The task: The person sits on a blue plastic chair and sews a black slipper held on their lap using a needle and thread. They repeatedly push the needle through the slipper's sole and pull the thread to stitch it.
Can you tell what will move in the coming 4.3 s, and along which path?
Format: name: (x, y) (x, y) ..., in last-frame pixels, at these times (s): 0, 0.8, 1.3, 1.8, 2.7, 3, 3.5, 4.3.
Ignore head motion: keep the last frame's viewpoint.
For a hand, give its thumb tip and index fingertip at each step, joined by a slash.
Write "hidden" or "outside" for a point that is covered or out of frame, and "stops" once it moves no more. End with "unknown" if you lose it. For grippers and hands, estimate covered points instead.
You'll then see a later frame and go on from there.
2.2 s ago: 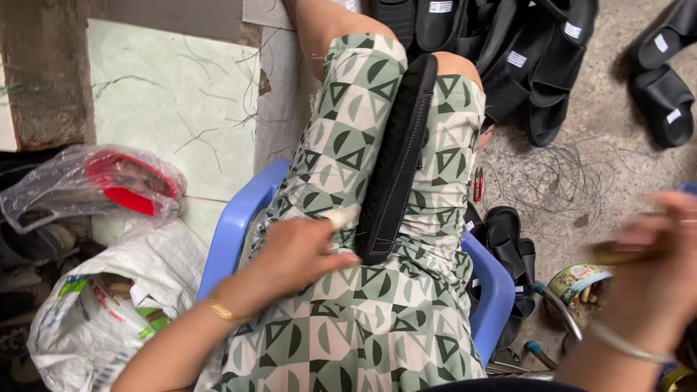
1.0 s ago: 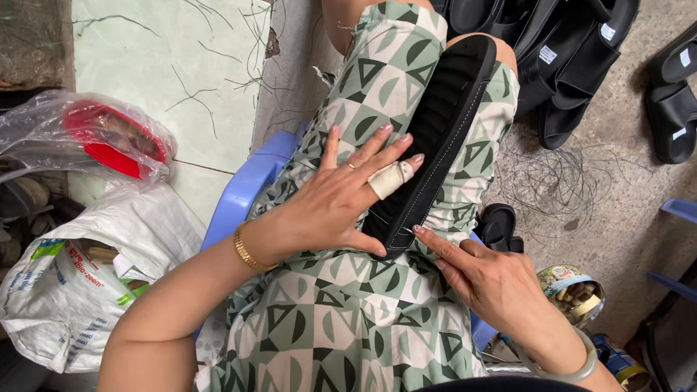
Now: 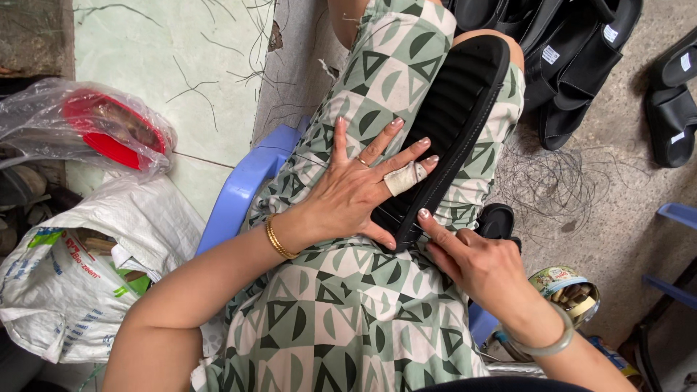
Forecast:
wooden-handled sewing awl: (429, 235) (420, 233) (444, 238) (471, 244) (520, 242) (520, 254) (428, 232) hidden
thin dark sewing thread: hidden hidden (385, 217) (413, 226) (365, 155) (362, 159) hidden hidden
left hand: (390, 253)/(433, 163) (364, 236)/(350, 252) (390, 241)/(374, 214) (385, 262)/(341, 260) (343, 58)/(337, 82) (308, 54)/(303, 74) (382, 254)/(423, 156) (384, 249)/(432, 161)
right hand: (432, 250)/(426, 217) (425, 242)/(419, 217) (422, 245)/(419, 215) (448, 260)/(456, 257) (490, 240)/(493, 251) (514, 239)/(510, 248) (441, 256)/(425, 217) (415, 237)/(418, 217)

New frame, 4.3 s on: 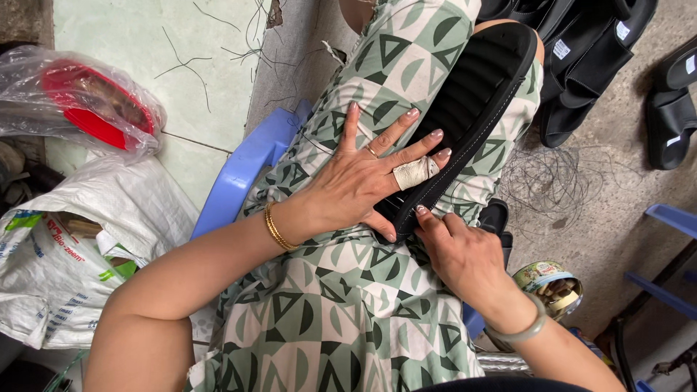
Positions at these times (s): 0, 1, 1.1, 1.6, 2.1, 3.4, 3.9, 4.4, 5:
wooden-handled sewing awl: hidden (516, 252) (501, 250) (435, 243) (493, 246) (538, 237) (484, 229) (440, 222) (438, 220)
thin dark sewing thread: hidden (400, 211) (400, 205) (393, 200) (382, 171) (395, 138) (335, 144) hidden hidden
left hand: (390, 245)/(447, 159) (382, 222)/(374, 198) (383, 212)/(363, 202) (341, 181)/(324, 183) (313, 154)/(302, 153) outside/(333, 8) (257, 41)/(249, 13) (394, 242)/(450, 142) (397, 242)/(457, 150)
right hand: (421, 234)/(425, 214) (501, 267)/(502, 222) (480, 282)/(484, 272) (439, 240)/(438, 230) (473, 240)/(480, 225) (549, 237)/(529, 249) (532, 247)/(548, 214) (456, 246)/(441, 206) (431, 231)/(435, 206)

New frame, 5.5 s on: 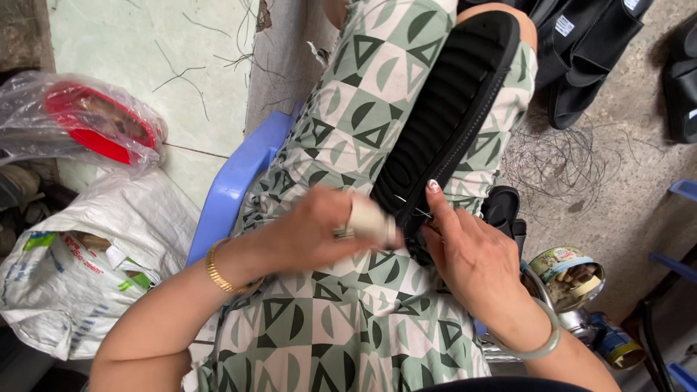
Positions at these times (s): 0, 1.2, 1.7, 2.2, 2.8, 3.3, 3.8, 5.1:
black slipper with white stitching: (449, 126) (435, 135) (435, 135) (435, 135) (444, 134) (447, 126) (443, 133) (438, 137)
wooden-handled sewing awl: (427, 218) hidden (513, 227) (474, 223) (433, 218) (431, 216) (429, 214) outside
thin dark sewing thread: hidden (383, 195) (374, 168) (331, 155) hidden hidden (402, 196) (385, 184)
left hand: (384, 240)/(394, 228) (319, 160)/(293, 159) (286, 15)/(290, 42) (237, 65)/(221, 48) (388, 242)/(430, 141) (392, 239)/(437, 143) (390, 215)/(382, 209) (291, 137)/(288, 132)
right hand: (430, 229)/(434, 189) (541, 199)/(542, 205) (480, 220)/(481, 227) (531, 227)/(543, 201) (450, 245)/(432, 201) (422, 224)/(431, 201) (430, 221)/(436, 175) (652, 182)/(661, 182)

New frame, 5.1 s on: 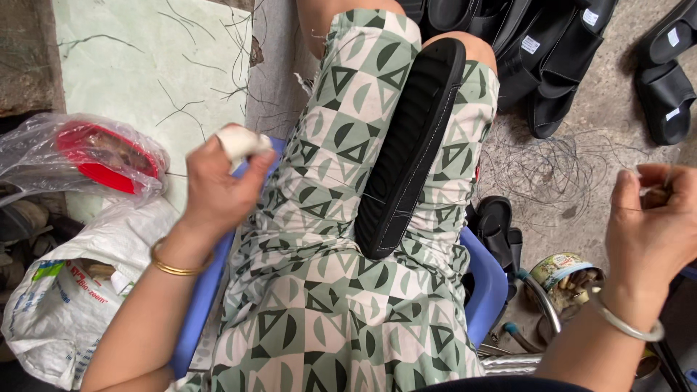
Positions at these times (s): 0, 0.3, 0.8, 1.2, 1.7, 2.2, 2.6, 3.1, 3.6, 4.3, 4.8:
wooden-handled sewing awl: (653, 197) (462, 224) (515, 242) (421, 219) (419, 222) (418, 220) (417, 219) (433, 226) (451, 233) (449, 224) (631, 244)
thin dark sewing thread: (368, 196) (367, 189) (387, 162) hidden hidden hidden hidden hidden (377, 212) (368, 187) (370, 171)
left hand: (279, 157)/(277, 153) (268, 84)/(278, 103) (267, 80)/(258, 88) (377, 245)/(406, 147) (378, 249)/(412, 150) (381, 244)/(418, 151) (376, 253)/(385, 244) (399, 237)/(372, 207) (359, 226)/(333, 235) (293, 94)/(302, 115) (317, 42)/(314, 71)
right hand: (612, 181)/(620, 180) (444, 219)/(449, 208) (526, 208)/(529, 201) (440, 244)/(418, 205) (436, 248)/(415, 202) (413, 229)/(415, 205) (419, 232)/(419, 189) (475, 250)/(468, 194) (429, 231)/(428, 225) (436, 225)/(441, 205) (589, 218)/(565, 215)

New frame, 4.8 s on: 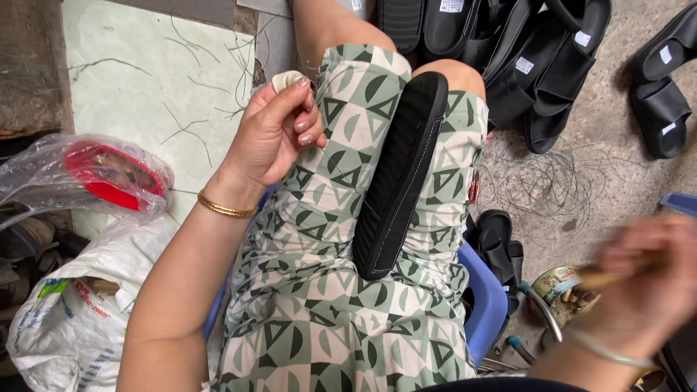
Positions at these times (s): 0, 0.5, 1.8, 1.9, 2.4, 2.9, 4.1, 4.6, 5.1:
wooden-handled sewing awl: (615, 270) (445, 227) (415, 239) (414, 239) (414, 237) (413, 235) (415, 249) (458, 246) (511, 243)
thin dark sewing thread: (362, 198) (368, 202) hidden hidden hidden hidden (369, 220) (369, 218) (364, 205)
left hand: (309, 81)/(306, 108) (311, 82)/(312, 103) (378, 263)/(400, 167) (379, 263)/(402, 168) (386, 262)/(413, 175) (367, 268)/(378, 257) (331, 212)/(316, 216) (303, 190)/(292, 189) (261, 77)/(265, 101)
right hand: (574, 243)/(553, 239) (437, 223)/(438, 204) (434, 264)/(408, 223) (436, 264)/(410, 222) (414, 245)/(417, 227) (419, 250)/(420, 207) (433, 243)/(420, 238) (558, 219)/(558, 218) (484, 240)/(484, 255)

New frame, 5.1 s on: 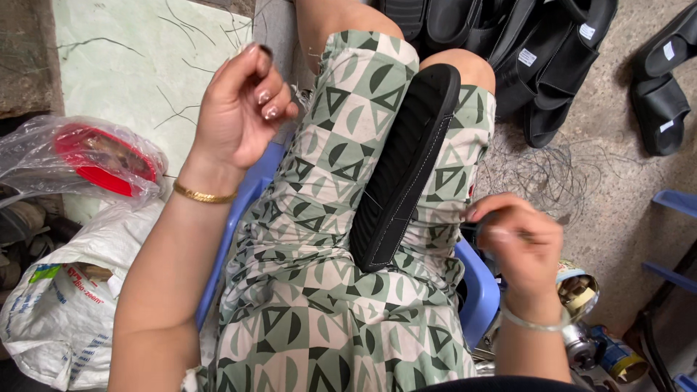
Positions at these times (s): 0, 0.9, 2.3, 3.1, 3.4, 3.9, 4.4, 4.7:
wooden-handled sewing awl: (512, 233) (417, 230) (423, 226) (458, 234) (460, 241) (522, 283) (474, 240) (434, 233)
thin dark sewing thread: (365, 192) hidden (389, 209) (376, 207) (375, 204) (368, 194) (371, 196) hidden
left hand: (261, 55)/(265, 81) (380, 255)/(413, 159) (377, 226)/(367, 224) (327, 193)/(310, 193) (320, 176)/(299, 178) (221, 28)/(230, 64) (336, 176)/(344, 109) (380, 253)/(416, 151)
right hand: (484, 230)/(484, 245) (438, 251)/(417, 214) (418, 232)/(423, 206) (431, 237)/(434, 223) (455, 228)/(455, 232) (569, 264)/(576, 280) (466, 253)/(463, 213) (440, 252)/(425, 223)

